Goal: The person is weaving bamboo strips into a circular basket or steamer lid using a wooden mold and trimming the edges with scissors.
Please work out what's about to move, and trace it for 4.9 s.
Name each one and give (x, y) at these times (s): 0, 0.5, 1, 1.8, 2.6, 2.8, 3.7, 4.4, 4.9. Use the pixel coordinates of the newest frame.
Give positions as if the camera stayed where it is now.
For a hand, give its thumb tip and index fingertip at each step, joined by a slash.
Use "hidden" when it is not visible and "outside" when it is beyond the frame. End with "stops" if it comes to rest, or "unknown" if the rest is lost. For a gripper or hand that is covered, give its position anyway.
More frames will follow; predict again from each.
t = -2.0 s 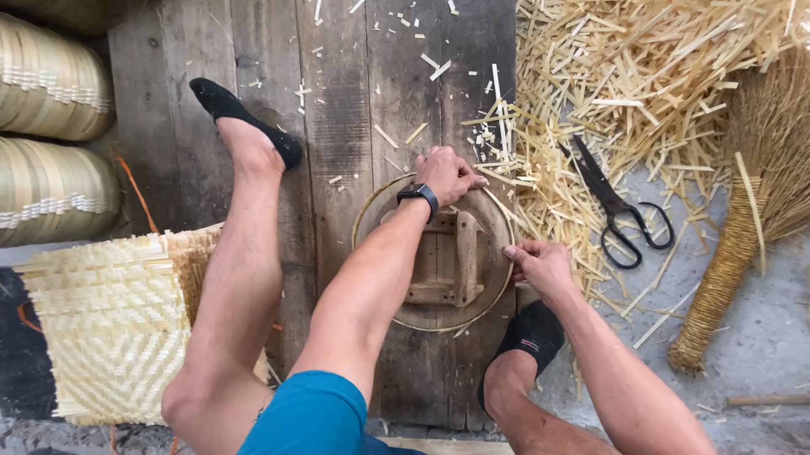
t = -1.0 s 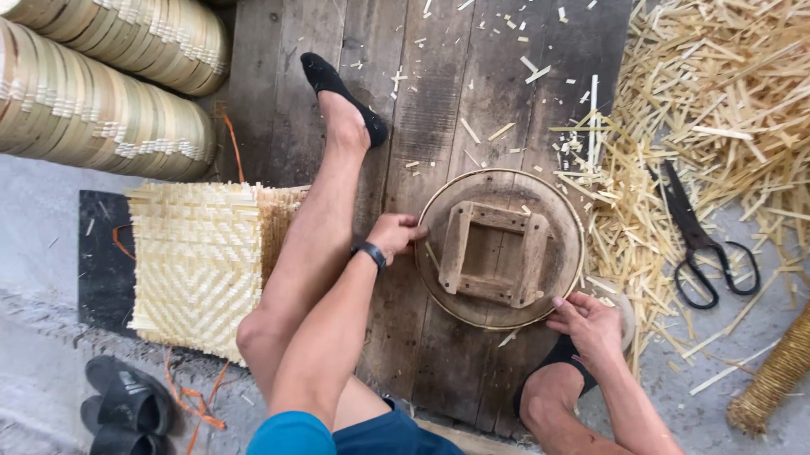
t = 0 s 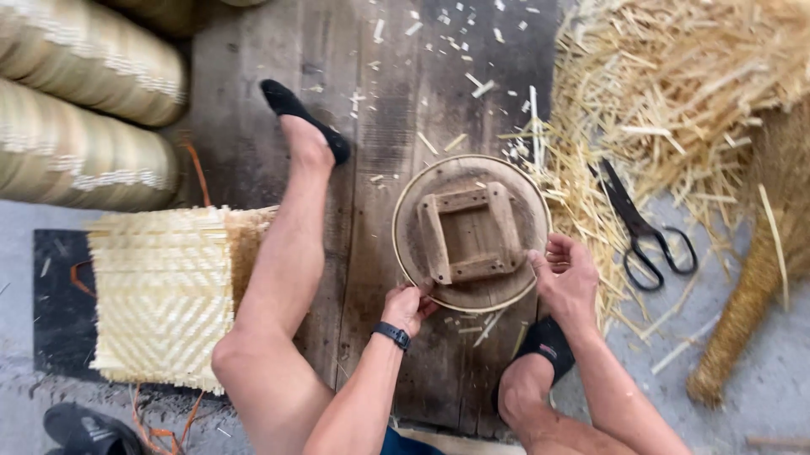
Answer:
round wooden mold: (471, 234) (523, 255) (521, 271) (534, 280) (506, 238) (502, 230) (414, 222) stops
round woven bamboo tray: (471, 234) (496, 206) (428, 177) (476, 213) (347, 3) outside (357, 17) stops
woven bamboo mat: (162, 297) (162, 297) (162, 297) (162, 297) (162, 297) (162, 297) (111, 230) (494, 214) (510, 212)
left hand: (426, 290)/(425, 285) (434, 264)/(432, 228) (323, 147)/(335, 149) (494, 305)/(518, 274) (369, 82)/(378, 68) (371, 95)/(359, 58) (131, 268)/(133, 257) (420, 219)/(394, 208) (445, 228)/(443, 235)
right hand: (529, 258)/(544, 245) (597, 233)/(544, 222) (577, 291)/(548, 275) (575, 301)/(552, 301) unknown

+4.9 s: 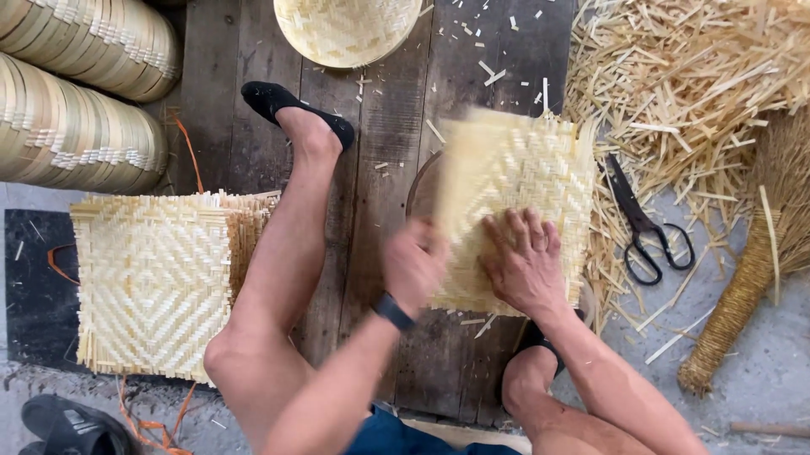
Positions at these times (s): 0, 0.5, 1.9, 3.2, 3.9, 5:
woven bamboo mat: (509, 212) (493, 212) (473, 206) (494, 202) stops
thin bamboo hoop: hidden hidden outside outside (584, 205) (505, 215)
left hand: (443, 228)/(441, 235) (414, 212)/(408, 214) (413, 203)/(361, 165) (462, 238)/(442, 203) (459, 146)/(467, 172) (386, 156)/(417, 175)
right hand: (482, 260)/(490, 218) (485, 260)/(494, 219) outside outside (751, 188)/(714, 217) (636, 204)/(609, 207)

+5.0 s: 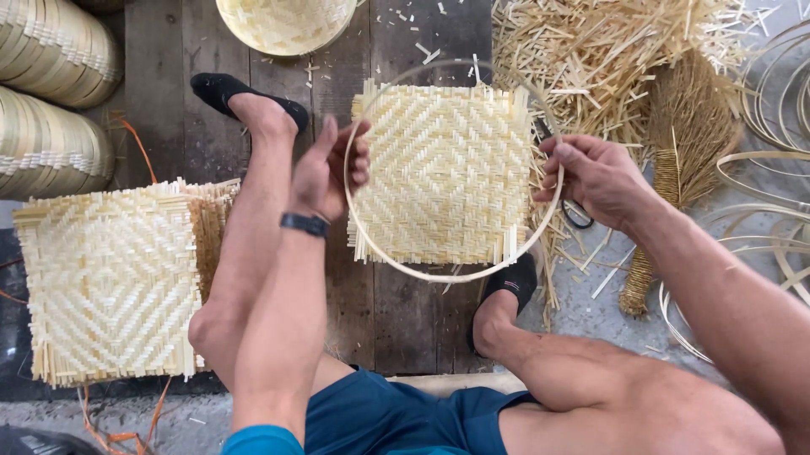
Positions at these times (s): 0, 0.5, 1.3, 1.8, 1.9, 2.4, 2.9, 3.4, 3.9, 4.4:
woven bamboo mat: (442, 173) (442, 173) (442, 173) (442, 173) (442, 173) (442, 173) (461, 151) (446, 157) (440, 164) (439, 183)
thin bamboo hoop: (453, 169) (443, 138) (440, 170) (442, 167) (443, 170) (440, 174) (458, 162) (444, 167) (438, 171) (437, 188)
left hand: (339, 123)/(370, 141) (318, 129)/(338, 147) (366, 179)/(354, 162) (367, 179)/(361, 173) (368, 182)/(362, 177) (365, 182)/(360, 178) (455, 96)/(452, 81) (439, 90)/(432, 104) (427, 91)/(419, 110) (385, 113)/(383, 136)
right hand: (561, 145)/(541, 153) (566, 126)/(536, 139) (511, 179)/(518, 169) (514, 171)/(522, 167) (515, 173)/(523, 170) (511, 178)/(516, 175) (408, 239)/(410, 198) (453, 88)/(454, 82) (488, 107)/(485, 131) (492, 119)/(483, 144)

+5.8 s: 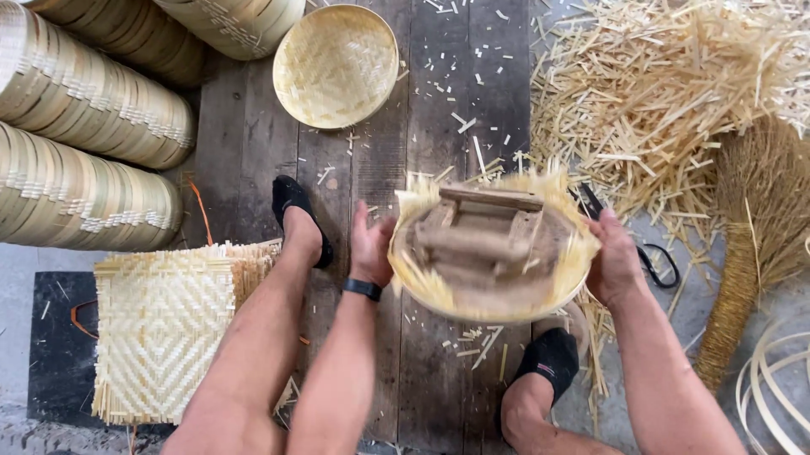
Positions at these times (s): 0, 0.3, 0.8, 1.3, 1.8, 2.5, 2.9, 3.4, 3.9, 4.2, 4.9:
round wooden mold: (489, 243) (480, 253) (486, 261) (483, 250) (487, 251) (492, 250) (492, 255) (492, 253) (491, 255) stops
large black scissors: (620, 238) (620, 238) (622, 263) (600, 275) (576, 240) (601, 240) (585, 233) (582, 227) (585, 229) (595, 232) (570, 222)
left hand: (357, 205)/(396, 200) (396, 208)/(397, 208) (531, 263)/(479, 217) (531, 269)/(512, 219) (529, 274)/(516, 219) (506, 299)/(536, 248) (492, 308)/(539, 264) (531, 293)/(505, 239) (505, 312)/(508, 254) (490, 324)/(512, 264) (543, 262)/(485, 221)
right hand: (612, 201)/(567, 209) (583, 254)/(576, 247) (629, 305)/(645, 286) (586, 296)/(620, 284) (587, 264)/(617, 256) (627, 261)/(643, 269) (610, 247)/(634, 256) (608, 244)/(627, 252) (614, 244)/(631, 252) (611, 253)/(643, 248) (598, 244)/(618, 234)

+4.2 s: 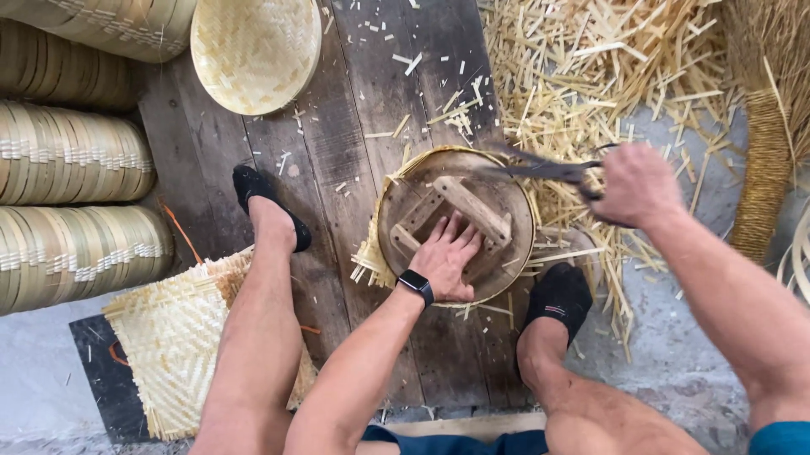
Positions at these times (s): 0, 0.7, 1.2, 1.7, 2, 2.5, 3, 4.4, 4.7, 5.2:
large black scissors: (563, 172) (534, 168) (532, 167) (552, 188) (550, 183) (548, 181) (545, 187) (560, 167) (645, 215) (687, 69)
left hand: (468, 293)/(479, 228) (507, 220)/(438, 191) (501, 245)/(454, 187) (488, 273)/(478, 202) (468, 286)/(493, 220) (502, 249)/(454, 201) (476, 281)/(466, 214) (428, 272)/(465, 249) (423, 282)/(465, 247) (432, 285)/(469, 243)
right hand: (584, 191)/(618, 178) (568, 185)/(588, 169) (558, 191)/(589, 170) (564, 197)/(592, 185) (575, 196)/(605, 188) (564, 195)/(599, 188) (562, 200)/(592, 192) (589, 176)/(611, 182) (636, 232)/(664, 235) (658, 105)/(715, 120)

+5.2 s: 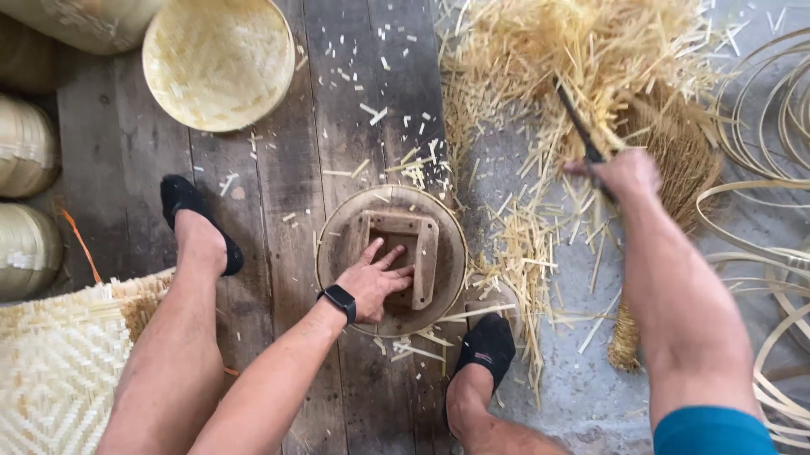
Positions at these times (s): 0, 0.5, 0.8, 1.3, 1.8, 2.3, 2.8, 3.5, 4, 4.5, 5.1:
round wooden mold: (392, 260) (395, 262) (403, 258) (396, 254) (395, 259) (401, 244) (399, 239) (445, 243) (464, 262) (466, 265) (456, 282)
woven bamboo mat: (392, 260) (395, 262) (400, 258) (396, 254) (395, 259) (401, 244) (399, 239) (430, 217) (333, 174) (385, 224) (401, 212)
thin bamboo hoop: (392, 260) (395, 262) (400, 258) (396, 254) (395, 259) (401, 244) (399, 239) (430, 220) (333, 174) (385, 224) (401, 212)
large black scissors: (590, 149) (535, 226) (541, 236) stops
left hand: (375, 319)/(413, 277) (416, 180)/(417, 173) (437, 193)/(425, 191) (390, 176)/(369, 189) (345, 203)/(338, 205) (338, 273)/(337, 273) (378, 299)/(374, 297) (392, 289)/(377, 249) (231, 172)/(252, 208) (302, 177)/(312, 197) (411, 296)/(425, 267)
right hand: (567, 174)/(604, 190) (508, 248)/(521, 235) (463, 248)/(462, 252) (465, 262)/(467, 267) (463, 274)/(463, 277) (470, 256)/(471, 258) (464, 262)/(465, 264) (457, 231)/(448, 213) (521, 253)/(483, 235) (479, 290)/(459, 288) (455, 305)/(451, 297)

